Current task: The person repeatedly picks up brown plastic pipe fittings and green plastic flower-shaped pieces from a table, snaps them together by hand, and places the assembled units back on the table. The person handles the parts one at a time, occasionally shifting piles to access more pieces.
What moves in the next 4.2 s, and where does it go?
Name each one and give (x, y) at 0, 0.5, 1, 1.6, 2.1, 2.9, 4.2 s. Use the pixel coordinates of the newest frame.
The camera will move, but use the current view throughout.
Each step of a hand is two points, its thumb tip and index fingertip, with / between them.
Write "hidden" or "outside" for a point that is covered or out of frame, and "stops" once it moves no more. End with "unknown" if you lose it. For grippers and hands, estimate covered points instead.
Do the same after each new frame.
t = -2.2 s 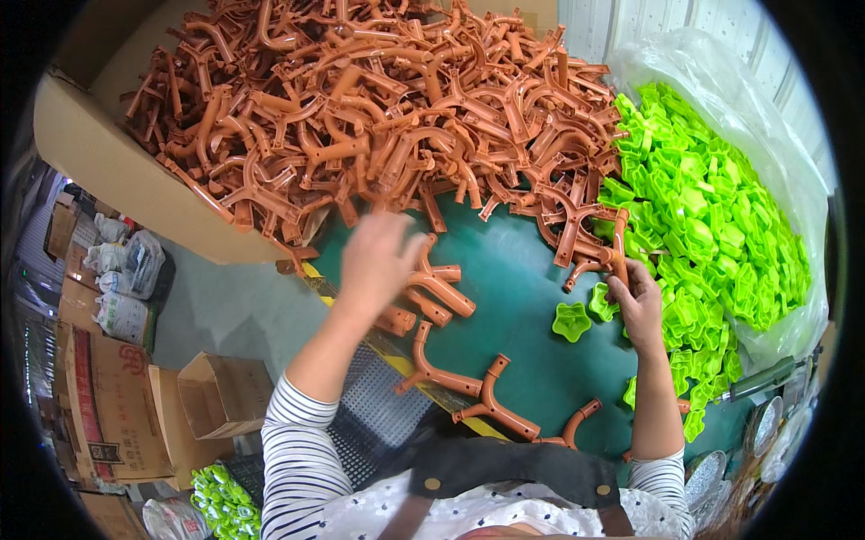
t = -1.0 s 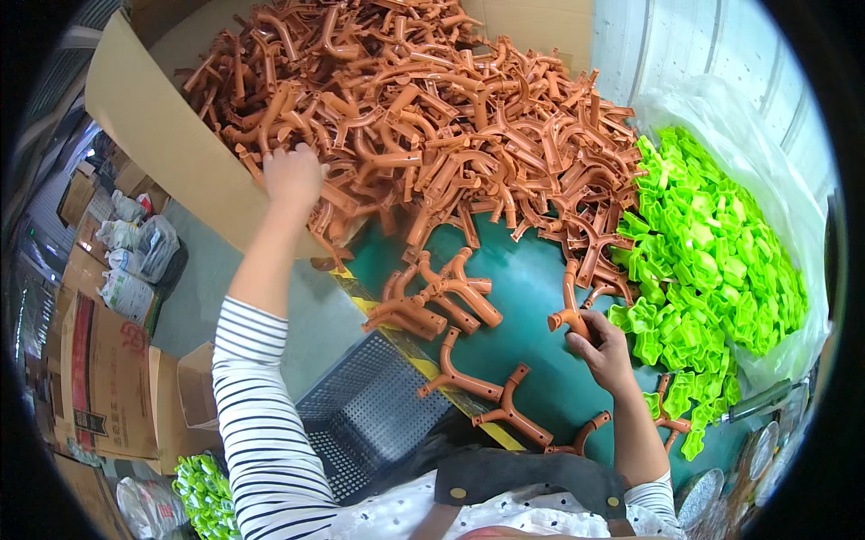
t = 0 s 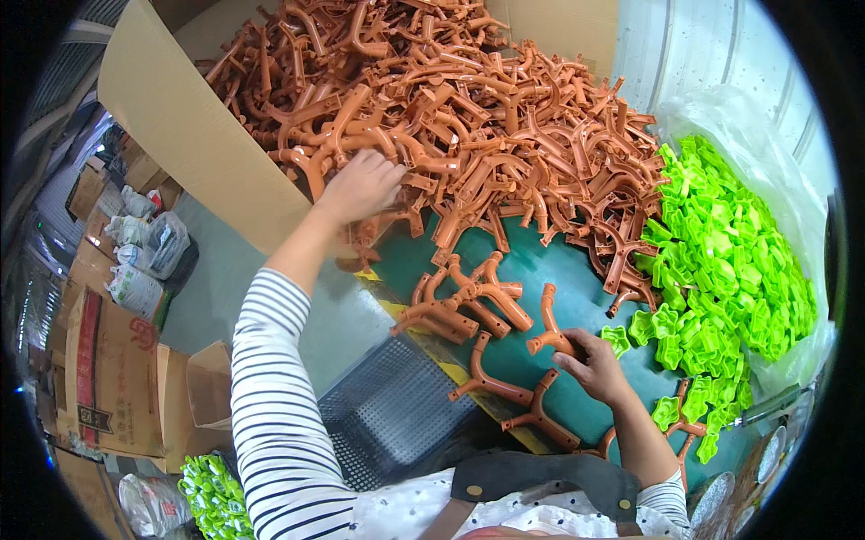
brown Y-shaped fitting half: (554, 336) (558, 342) (535, 346) (475, 262) (458, 284) (491, 336) (563, 296)
brown Y-shaped fitting half: hidden hidden (396, 185) (434, 221) (447, 268) (488, 341) (563, 298)
left hand: (392, 187)/(399, 169) (404, 228)/(411, 208) (393, 223)/(404, 208) (423, 224)/(420, 211) (446, 255)/(440, 263) (499, 338)/(502, 322) (411, 282)/(414, 261)
right hand: (553, 360)/(559, 338) (556, 366)/(561, 348) (536, 369)/(540, 349) (487, 266)/(495, 250) (477, 320)/(487, 286) (509, 372)/(506, 331) (541, 304)/(555, 293)

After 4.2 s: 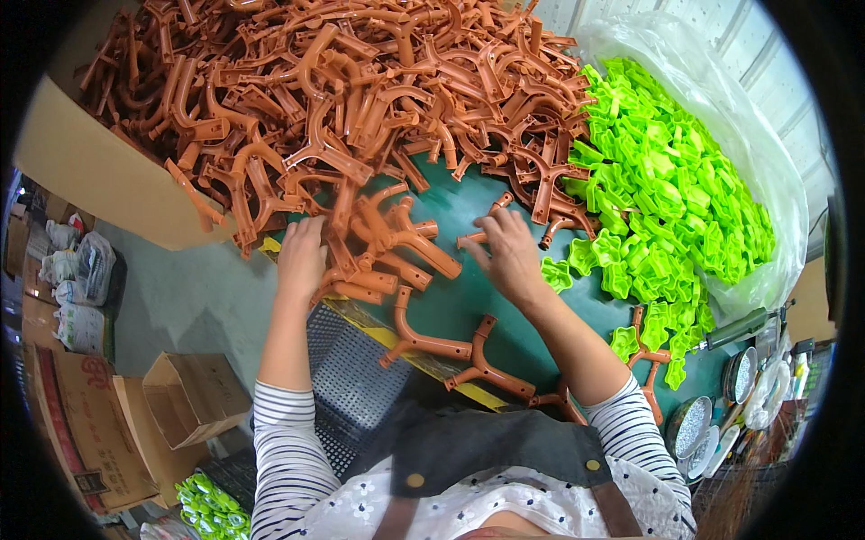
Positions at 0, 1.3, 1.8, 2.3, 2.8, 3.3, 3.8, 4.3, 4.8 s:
brown Y-shaped fitting: (399, 236) (443, 253) (428, 257) (453, 290) (456, 300) (475, 352) (515, 209) (499, 213) (485, 216)
brown Y-shaped fitting half: hidden hidden hidden (404, 265) (394, 361) stops
left hand: (320, 244)/(319, 221) (294, 150)/(292, 144) (400, 283)/(402, 258) (438, 294)/(444, 277) (470, 326)/(460, 302) (463, 378)/(445, 345) (384, 420)/(382, 414) (396, 441)/(388, 423) (425, 462)/(410, 436)
right hand: (465, 245)/(479, 230) (449, 279)/(456, 241) (448, 294)/(447, 255) (464, 328)/(458, 291) (473, 348)/(469, 312) (482, 373)/(479, 339) (501, 225)/(517, 220) (501, 245)/(503, 216) (449, 301)/(449, 293)

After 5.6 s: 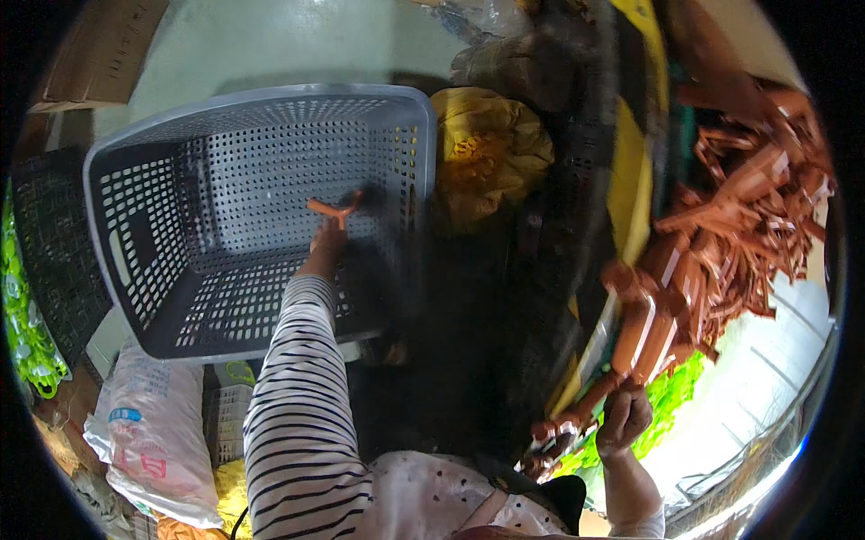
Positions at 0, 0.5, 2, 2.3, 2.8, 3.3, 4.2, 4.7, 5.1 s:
brown Y-shaped fitting half: (338, 212) (346, 209) (348, 188) (486, 327) (688, 495) (684, 488) (666, 425) (666, 459) (633, 499)
brown Y-shaped fitting half: hidden hidden hidden hidden (648, 255) (648, 255) (659, 450) (644, 434) (616, 460)
left hand: (338, 243)/(337, 226) (333, 241)/(341, 221) (341, 213)/(340, 203) (379, 268)/(393, 244) (608, 445)/(605, 422) (669, 167)/(628, 132) (678, 425)/(682, 404) (670, 410)/(662, 400) (635, 444)/(627, 428)
right hand: (618, 401)/(613, 401) (606, 429)/(609, 426) (550, 389)/(566, 362) (568, 363)/(576, 361) (624, 446)/(620, 409) (664, 444)/(643, 421) (652, 389)/(646, 380) (648, 416)/(654, 417) (582, 458)/(612, 450)

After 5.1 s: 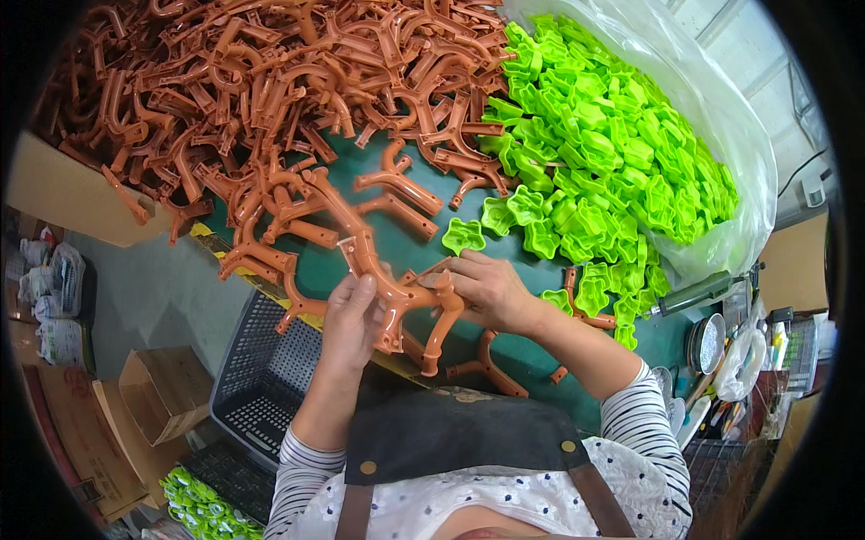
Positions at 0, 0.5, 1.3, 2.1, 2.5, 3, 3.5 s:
brown Y-shaped fitting half: (439, 297) (425, 301) (427, 316) (413, 181) hidden hidden hidden
brown Y-shaped fitting half: (389, 293) (389, 302) (405, 311) (404, 181) (396, 160) (396, 160) hidden
brown Y-shaped fitting half: hidden hidden hidden hidden (430, 216) (411, 268) (397, 267)
brown Y-shaped fitting half: hidden hidden hidden hidden hidden (207, 189) (358, 240)
left hand: (363, 274)/(382, 265) (357, 288)/(384, 273) (385, 297)/(397, 275) (338, 235)/(325, 219) (226, 207)/(222, 203) (203, 194)/(196, 186) (344, 255)/(341, 250)
right hand: (442, 310)/(428, 280) (428, 312)/(413, 284) (442, 322)/(424, 295) (412, 194)/(423, 193) (424, 233)/(435, 196) (427, 269)/(409, 240) (415, 280)/(397, 246)

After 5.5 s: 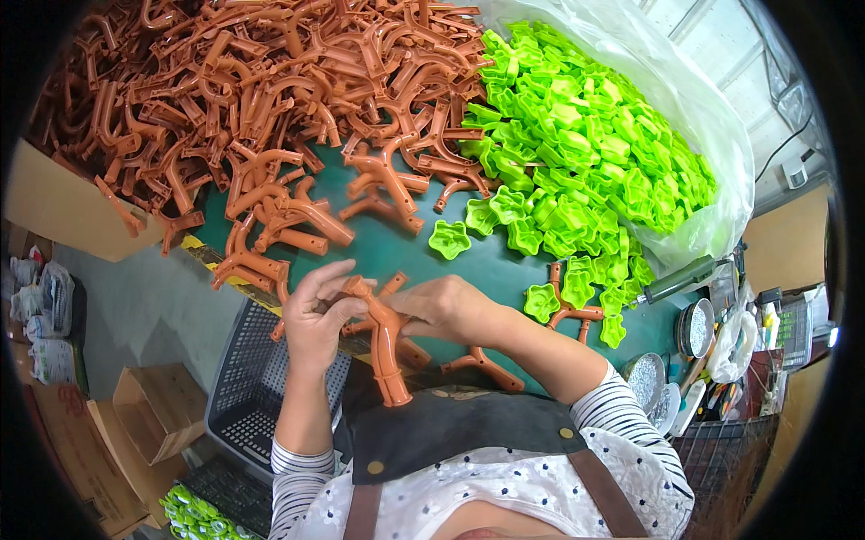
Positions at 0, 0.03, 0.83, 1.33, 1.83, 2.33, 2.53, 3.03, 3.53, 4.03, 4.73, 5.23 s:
brown Y-shaped fitting half: (385, 324) (387, 323) (396, 269) (394, 178) (385, 181) hidden hidden hidden hidden hidden hidden hidden
brown Y-shaped fitting half: (381, 321) (382, 320) (394, 266) (392, 178) (386, 183) hidden hidden hidden hidden hidden hidden hidden
brown Y-shaped fitting half: hidden hidden hidden hidden (267, 166) (257, 161) (296, 153) (344, 272) (348, 276) (303, 275) (323, 307) (312, 328)
brown Y-shaped fitting half: hidden hidden hidden hidden hidden (219, 160) (213, 160) (333, 278) (342, 282) (298, 279) (319, 311) (306, 319)
left hand: (363, 301)/(348, 262) (365, 300)/(351, 263) (393, 284)/(383, 255) (373, 216)/(364, 203) (238, 170)/(227, 169) (236, 171)/(226, 158) (223, 167)/(219, 155) (342, 271)/(349, 253) (363, 282)/(361, 264) (321, 293)/(307, 264) (344, 321)/(334, 309) (338, 328)/(322, 317)
right hand: (405, 338)/(387, 302) (404, 336)/(388, 300) (404, 305)/(415, 294) (421, 182)/(434, 145) (393, 231)/(403, 182) (295, 153)/(283, 139) (332, 141)/(315, 122) (369, 261)/(347, 239) (376, 269)/(355, 241) (331, 283)/(311, 247) (349, 315)/(352, 282) (333, 331)/(344, 304)

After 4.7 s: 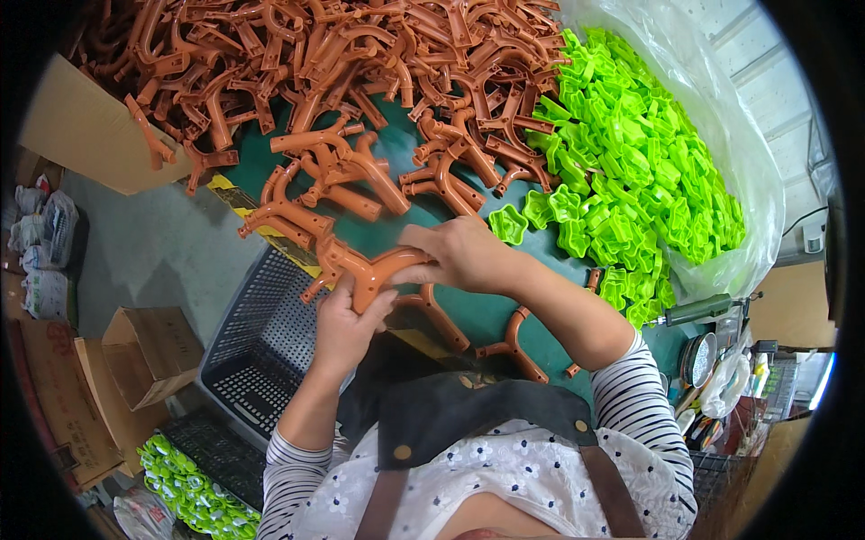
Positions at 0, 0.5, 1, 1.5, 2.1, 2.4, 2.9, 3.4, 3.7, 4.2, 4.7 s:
brown Y-shaped fitting half: (368, 274) (354, 296) (356, 281) (387, 229) (387, 229) (387, 229) (387, 229) (387, 229) (387, 229) hidden hidden
brown Y-shaped fitting half: (365, 278) (351, 285) (355, 283) (387, 232) (387, 232) (387, 232) (387, 232) (387, 232) (387, 232) hidden hidden
brown Y-shaped fitting half: (322, 138) (322, 138) (322, 138) (322, 138) (311, 129) (398, 70) (486, 186) (459, 206) (459, 221) (494, 174) (444, 246)
brown Y-shaped fitting half: hidden hidden hidden hidden hidden hidden hidden hidden (364, 1) (462, 186) (436, 242)
left hand: (391, 292)/(379, 277) (380, 299)/(363, 285) (373, 286)/(362, 271) (341, 271)/(336, 260) (263, 196)/(255, 187) (287, 111)/(283, 102) (328, 61)/(319, 53) (347, 35)/(337, 25) (364, 24)/(357, 15) (476, 253)/(493, 221) (421, 248)/(433, 235)
right hand: (402, 288)/(407, 253) (388, 304)/(400, 276) (389, 291)/(392, 264) (370, 192)/(377, 180) (331, 139)/(336, 125) (403, 94)/(397, 79) (483, 205)/(475, 190) (467, 225)/(463, 205) (469, 230)/(469, 204) (500, 186)/(493, 179) (464, 261)/(462, 230)

